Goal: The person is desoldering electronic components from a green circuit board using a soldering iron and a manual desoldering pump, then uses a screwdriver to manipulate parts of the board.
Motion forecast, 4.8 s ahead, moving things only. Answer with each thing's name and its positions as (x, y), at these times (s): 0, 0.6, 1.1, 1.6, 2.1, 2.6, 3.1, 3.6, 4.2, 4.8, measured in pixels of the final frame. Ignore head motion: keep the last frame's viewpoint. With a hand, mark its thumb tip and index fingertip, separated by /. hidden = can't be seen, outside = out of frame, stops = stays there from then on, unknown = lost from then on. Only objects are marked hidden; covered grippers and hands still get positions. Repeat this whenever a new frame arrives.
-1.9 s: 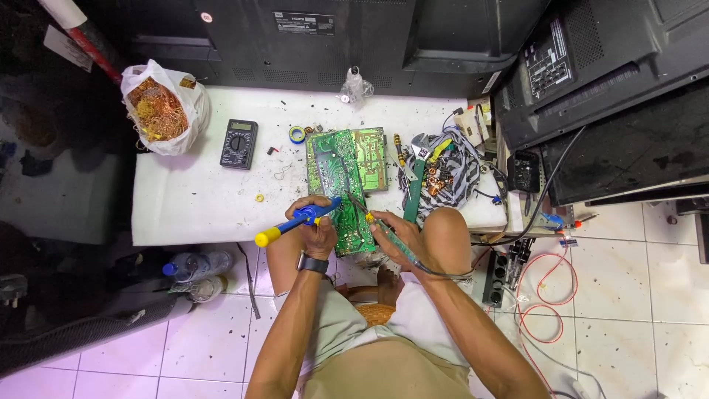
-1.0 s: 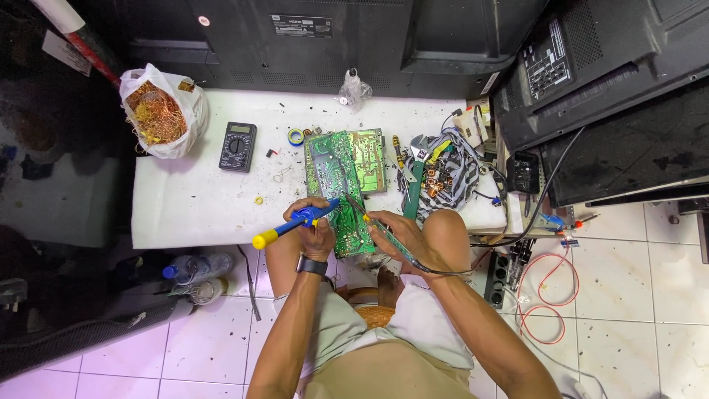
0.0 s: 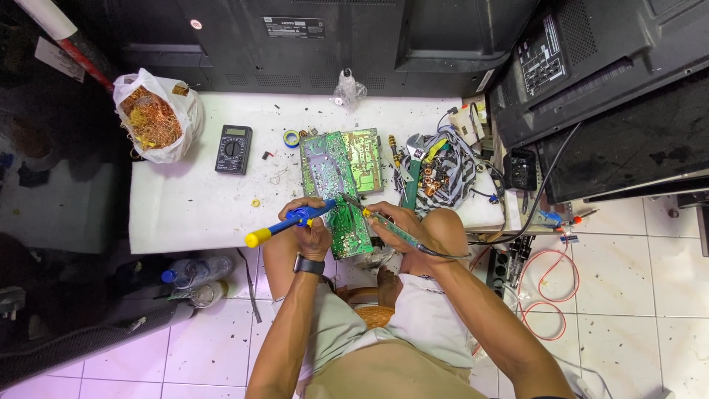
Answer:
blue and yellow desoldering pump: (294, 219) (297, 219) (297, 220) (297, 219) (298, 221) (298, 220) (297, 214) (292, 187) (306, 189) (359, 262)
green-handled soldering iron: (383, 223) (384, 224) (386, 218) (385, 219) (393, 211) (393, 209) (391, 210) (391, 213) (394, 215) (447, 256)
left hand: (318, 219)/(300, 206) (321, 219)/(303, 206) (321, 220)/(303, 206) (322, 220)/(302, 206) (323, 220)/(303, 206) (324, 219)/(306, 205) (319, 214)/(304, 201) (317, 186)/(300, 175) (332, 189)/(319, 174) (359, 261)/(349, 244)
right hand: (374, 221)/(369, 210) (373, 223)/(367, 212) (377, 217)/(372, 207) (377, 216)/(370, 207) (380, 206)/(375, 199) (380, 205)/(376, 198) (378, 206)/(372, 199) (379, 209)/(374, 201) (381, 211)/(377, 202) (441, 254)/(437, 234)

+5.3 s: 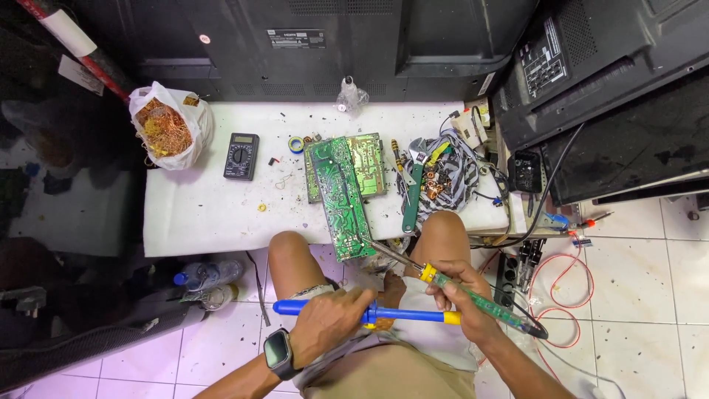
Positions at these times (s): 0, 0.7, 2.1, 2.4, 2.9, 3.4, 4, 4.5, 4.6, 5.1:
blue and yellow desoldering pump: (368, 314) (366, 323) (305, 233) (306, 236) (304, 238) (306, 235) (303, 236) stops
green-handled soldering iron: (452, 287) (412, 291) (390, 235) stops
left hand: (365, 310)/(361, 305) (393, 308)/(398, 301) (329, 209)/(316, 217) (328, 213)/(316, 221) (326, 213)/(316, 222) (327, 210)/(316, 219) (325, 210)/(314, 220) (323, 211)/(313, 221) stops
right hand: (446, 284)/(435, 267) (403, 288)/(389, 273) (382, 227)/(382, 215) (383, 228)/(382, 215) (381, 227)/(381, 214) (375, 234)/(375, 219) (377, 234)/(377, 221) (381, 233)/(381, 219) stops

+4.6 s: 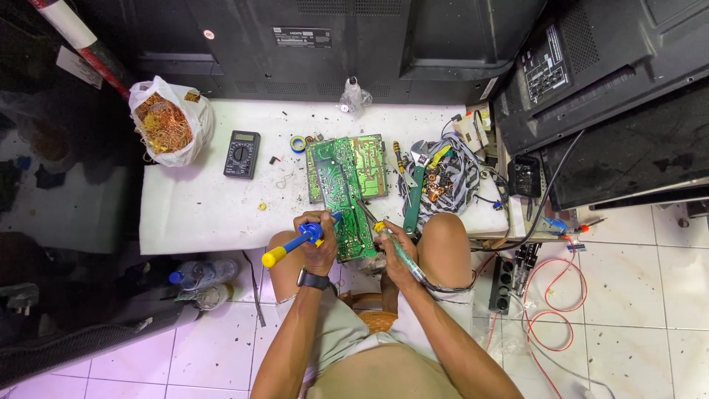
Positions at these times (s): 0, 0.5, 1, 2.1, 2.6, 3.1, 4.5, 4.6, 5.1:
green-handled soldering iron: (391, 241) (391, 239) (392, 240) (399, 226) (399, 225) (392, 229) (396, 228) (394, 230) (384, 234)
right hand: (385, 235)/(384, 221) (385, 233)/(385, 220) (386, 233)/(384, 221) (388, 219)/(386, 208) (389, 219)/(386, 208) (383, 226)/(379, 213) (386, 219)/(385, 213) (384, 222)/(382, 214) (374, 232)/(376, 220)

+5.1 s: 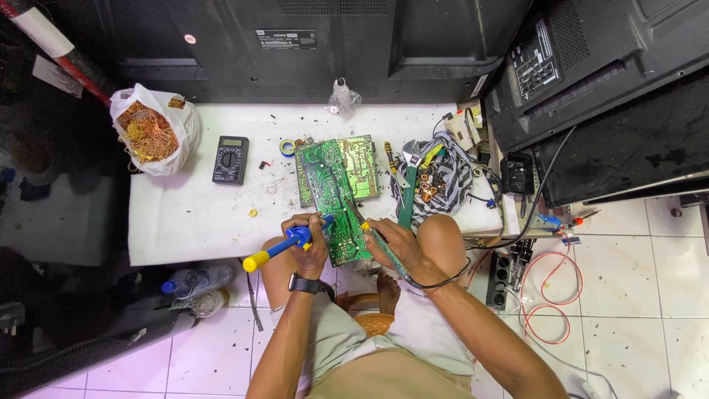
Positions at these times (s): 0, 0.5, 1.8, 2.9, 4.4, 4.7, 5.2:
green-handled soldering iron: (377, 238) (377, 235) (373, 243) (374, 246) (399, 226) stops
right hand: (367, 237)/(368, 224) (368, 232)/(369, 221) (363, 240)/(364, 231) (362, 244)/(365, 230) (385, 217)/(383, 212) (385, 217)/(383, 213) (380, 220)/(378, 213)

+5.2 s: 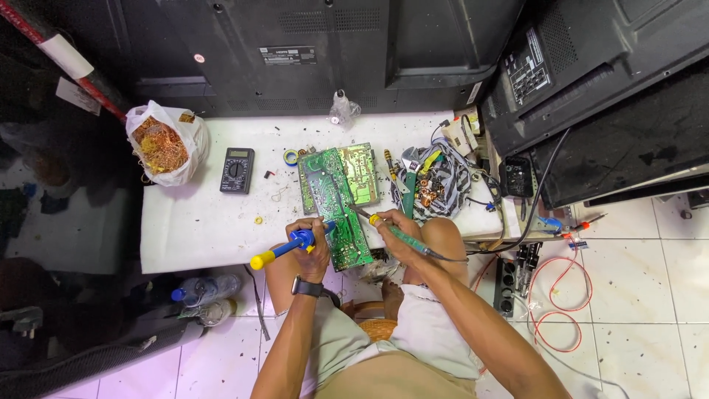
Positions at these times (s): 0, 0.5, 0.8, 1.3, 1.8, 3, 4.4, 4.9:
blue and yellow desoldering pump: (296, 243) (296, 244) (292, 242) (242, 216) (250, 195) (237, 176) (292, 199) (291, 199)
left hand: (317, 219)/(308, 227) (318, 219)/(308, 228) (315, 219)/(304, 226) (247, 226)/(243, 208) (270, 202)/(274, 199) (261, 176)/(251, 167) (316, 197)/(302, 187) (316, 198)/(302, 187)

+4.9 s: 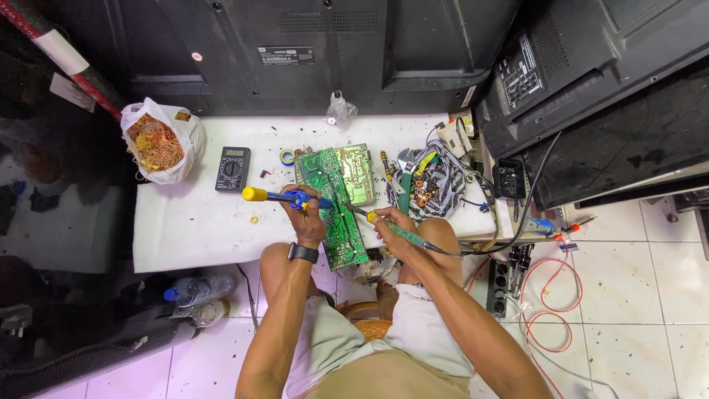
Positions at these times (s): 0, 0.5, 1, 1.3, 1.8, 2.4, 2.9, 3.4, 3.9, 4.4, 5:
blue and yellow desoldering pump: (288, 198) (288, 199) (289, 199) (289, 199) (287, 198) (296, 192) (316, 199) (261, 216) (304, 221) (306, 230) (304, 246)
green-handled soldering iron: (390, 227) (390, 228) (393, 228) (394, 226) (394, 223) (393, 224) (398, 234) (423, 256) (420, 255) (424, 255) (417, 257)
long green circuit board: (332, 208) (332, 208) (332, 208) (332, 208) (332, 208) (332, 208) (332, 208) (332, 208) (333, 207) (338, 210) (349, 233)
left hand: (313, 198)/(299, 187) (312, 199)/(298, 188) (315, 198)/(299, 188) (313, 198)/(299, 187) (310, 198)/(296, 186) (318, 194)/(306, 181) (341, 197)/(333, 187) (292, 205)/(277, 200) (327, 218)/(313, 222) (326, 224)/(316, 226) (330, 237)/(319, 237)
right hand: (376, 219)/(374, 213) (376, 220)/(375, 214) (379, 219)/(377, 214) (380, 218)/(378, 214) (379, 216)/(377, 213) (380, 217)/(378, 213) (383, 220)/(382, 215) (412, 243)/(413, 232) stops

